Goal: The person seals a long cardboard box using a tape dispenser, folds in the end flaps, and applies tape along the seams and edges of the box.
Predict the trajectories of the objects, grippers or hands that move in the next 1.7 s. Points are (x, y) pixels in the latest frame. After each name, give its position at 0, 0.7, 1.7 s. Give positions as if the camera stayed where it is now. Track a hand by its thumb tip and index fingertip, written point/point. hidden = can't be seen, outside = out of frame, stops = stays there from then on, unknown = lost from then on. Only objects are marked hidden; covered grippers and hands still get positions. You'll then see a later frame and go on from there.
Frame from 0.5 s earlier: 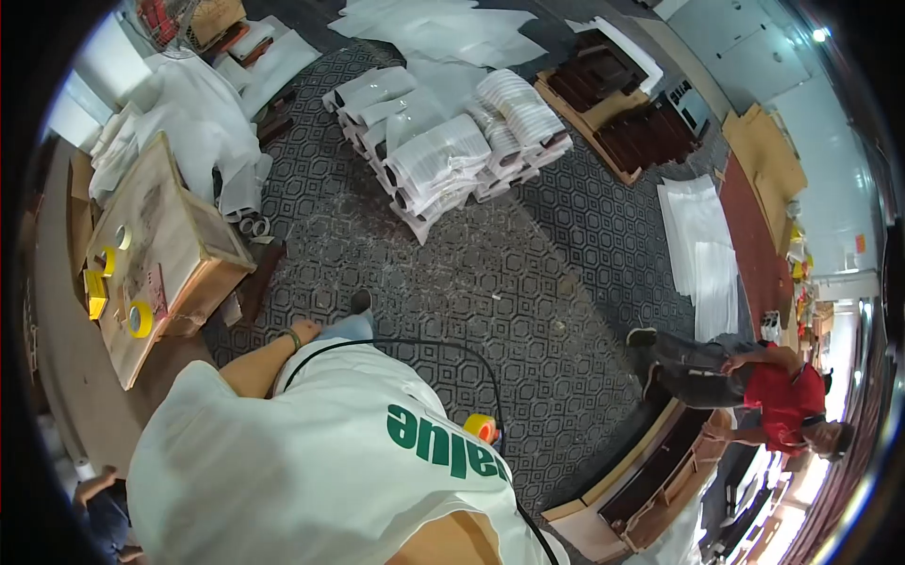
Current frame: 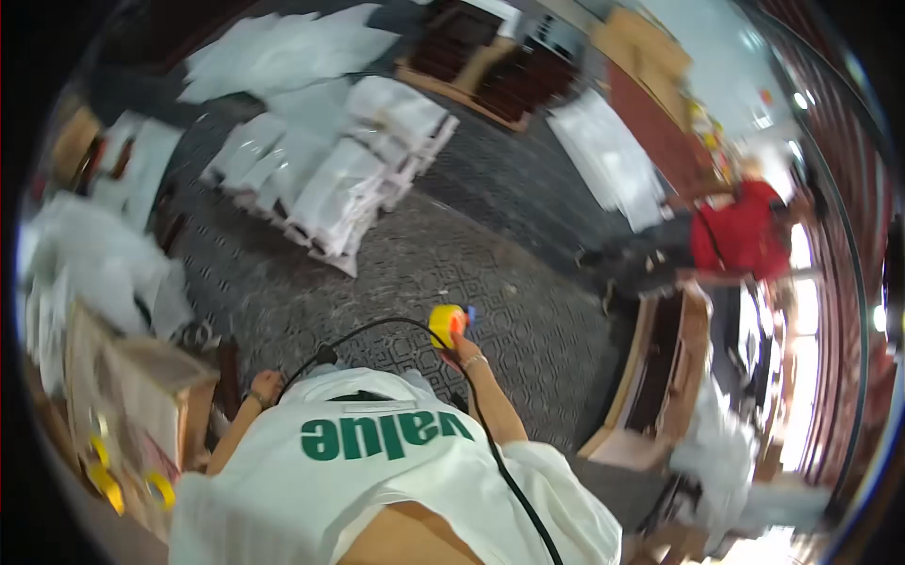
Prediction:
orange tape dispenser with yellow tape: (450, 325) (494, 264) hidden
left hand: (287, 389)/(283, 393) (326, 328)/(322, 335) (316, 309)/(319, 321)
right hand: (491, 355)/(478, 354) (486, 235)/(475, 249) (358, 161)/(376, 166)

